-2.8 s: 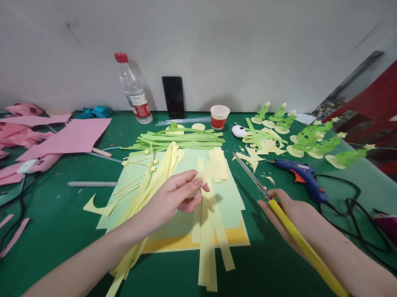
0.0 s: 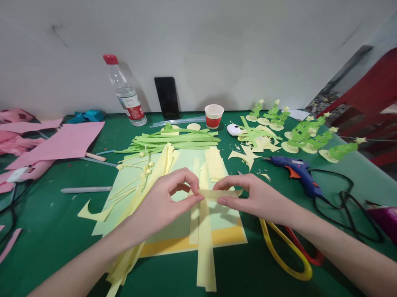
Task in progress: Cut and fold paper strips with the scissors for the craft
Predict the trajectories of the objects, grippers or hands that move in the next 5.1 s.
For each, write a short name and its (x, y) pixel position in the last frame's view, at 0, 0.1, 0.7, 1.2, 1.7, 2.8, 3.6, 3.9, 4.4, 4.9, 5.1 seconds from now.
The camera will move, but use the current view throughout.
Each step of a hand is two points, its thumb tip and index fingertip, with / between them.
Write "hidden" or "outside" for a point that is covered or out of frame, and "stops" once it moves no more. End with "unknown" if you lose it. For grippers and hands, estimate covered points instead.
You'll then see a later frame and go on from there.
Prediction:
yellow paper strip: (218, 194) (215, 193) (220, 188) (219, 194) (226, 199) (227, 202) (218, 197) (215, 195) (214, 192) (221, 188) (223, 199)
left hand: (201, 193)/(194, 198) (201, 192)/(200, 190) (207, 194)/(205, 192) (216, 209)/(217, 206) (218, 214)/(231, 216) (217, 216)/(228, 217) (210, 205)/(215, 214) (207, 197)/(207, 206) (207, 193)/(206, 201) (201, 189)/(211, 192) (203, 202)/(218, 206)
right hand: (216, 199)/(213, 197) (217, 194)/(217, 202) (229, 188)/(232, 191) (228, 196)/(249, 202) (233, 194)/(232, 182) (242, 187)/(249, 206) (238, 189)/(246, 204) (237, 197)/(246, 206) (232, 204)/(239, 210) (244, 197)/(258, 212) (240, 209)/(233, 201)

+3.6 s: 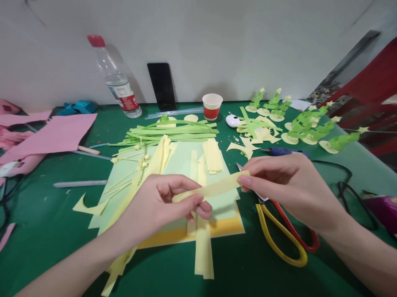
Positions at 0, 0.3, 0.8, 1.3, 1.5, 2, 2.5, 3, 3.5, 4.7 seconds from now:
yellow paper strip: (214, 189) (211, 186) (210, 184) (217, 179) (220, 191) (221, 210) (220, 225) (227, 203) (213, 199) (212, 203)
left hand: (206, 198)/(212, 206) (203, 189)/(203, 198) (203, 185)/(202, 194) (197, 181)/(206, 183) (199, 194)/(214, 198) (205, 200)/(214, 225) (199, 205)/(177, 226) (190, 181)/(201, 178) (209, 195)/(222, 209) (202, 194)/(208, 203)
right hand: (235, 180)/(244, 195) (234, 188)/(244, 198) (230, 196)/(237, 202) (242, 188)/(256, 203) (238, 200)/(230, 193) (220, 217)/(229, 247) (216, 233)/(223, 272) (215, 207)/(215, 240) (206, 206)/(198, 237) (206, 214)/(201, 196)

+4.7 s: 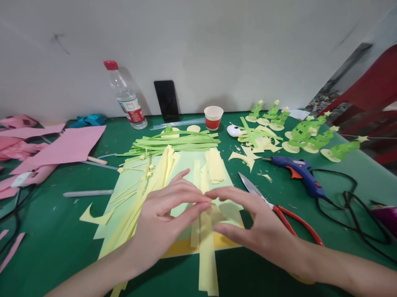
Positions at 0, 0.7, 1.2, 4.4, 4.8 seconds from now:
yellow paper strip: (216, 214) (220, 221) (226, 211) (216, 208) (212, 198)
left hand: (206, 205)/(212, 213) (213, 214)/(214, 229) (215, 214)/(221, 219) (221, 212)/(233, 233) (219, 201)/(226, 217)
right hand: (210, 225)/(204, 206) (224, 217)/(223, 228) (230, 208)/(228, 217) (308, 213)/(297, 213) (283, 228)/(282, 203)

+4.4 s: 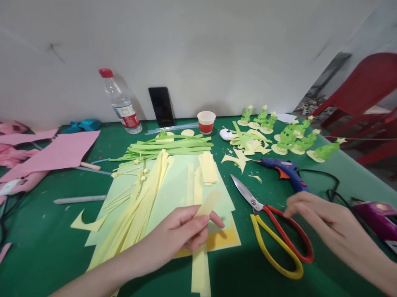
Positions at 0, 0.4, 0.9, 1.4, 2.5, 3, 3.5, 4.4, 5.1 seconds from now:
red and yellow handled scissors: (257, 207) (257, 207) (266, 201) (242, 219) hidden hidden (260, 196) (261, 210) (259, 210)
yellow paper strip: (206, 209) (203, 199) (193, 205) (178, 182) (188, 214) (196, 206) (191, 187) hidden hidden
yellow paper strip: (203, 258) (203, 258) (203, 258) (203, 258) (203, 258) (203, 258) (203, 258) (203, 258) (205, 248)
left hand: (210, 212)/(222, 232) (209, 202)/(216, 217) (202, 195)/(211, 218) (184, 176)/(189, 194) (202, 207)/(200, 204) (204, 204)/(195, 214) (195, 180)/(190, 186) (209, 277)/(215, 242) (206, 255)/(212, 249)
right hand: (291, 210)/(283, 211) (273, 227)/(272, 203) (287, 235)/(267, 211) (261, 263)/(219, 244) unknown

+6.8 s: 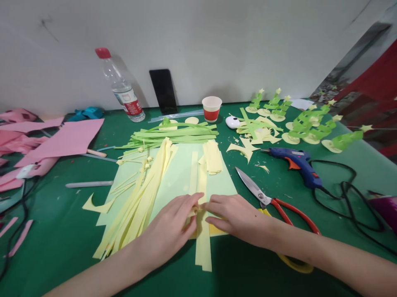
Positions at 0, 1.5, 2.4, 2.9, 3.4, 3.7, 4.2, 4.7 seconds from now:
yellow paper strip: (201, 210) (226, 200) (216, 183) (219, 187) (221, 188) (222, 188) (221, 187) (218, 197)
left hand: (194, 215)/(205, 200) (214, 181)/(214, 158) (210, 189)/(207, 183) (207, 194)/(214, 191) (204, 198)/(211, 191) (203, 198)/(211, 193) (205, 197)/(212, 190) (208, 195)/(211, 197)
right hand: (207, 218)/(203, 215) (214, 204)/(240, 215) (227, 182)/(230, 192) (231, 180)/(234, 189) (231, 182)/(248, 200) (231, 183)/(245, 198) (232, 182)/(247, 197) (225, 202)/(229, 213)

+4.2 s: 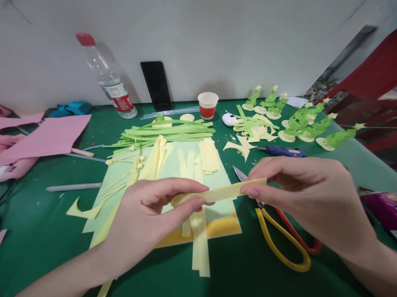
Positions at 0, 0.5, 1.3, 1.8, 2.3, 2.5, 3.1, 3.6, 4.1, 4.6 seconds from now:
yellow paper strip: (221, 192) (217, 201) (218, 196) (214, 195) (218, 209) (226, 226) (225, 219) (213, 209) (216, 205) (218, 202)
left hand: (203, 202)/(211, 195) (206, 199)/(209, 201) (202, 188)/(204, 189) (193, 181)/(192, 180) (200, 189)/(205, 193) (208, 203)/(216, 213) (204, 193)/(207, 202) (202, 195)/(210, 201) (211, 208)/(218, 212) (205, 200)/(211, 193)
right hand: (234, 187)/(250, 203) (224, 206)/(228, 217) (219, 207)/(230, 224) (221, 211)/(230, 226) (224, 222)/(234, 235) (210, 215)/(222, 229) (216, 206)/(247, 221) (213, 203)/(221, 223) (220, 201)/(217, 213) (230, 197)/(230, 212)

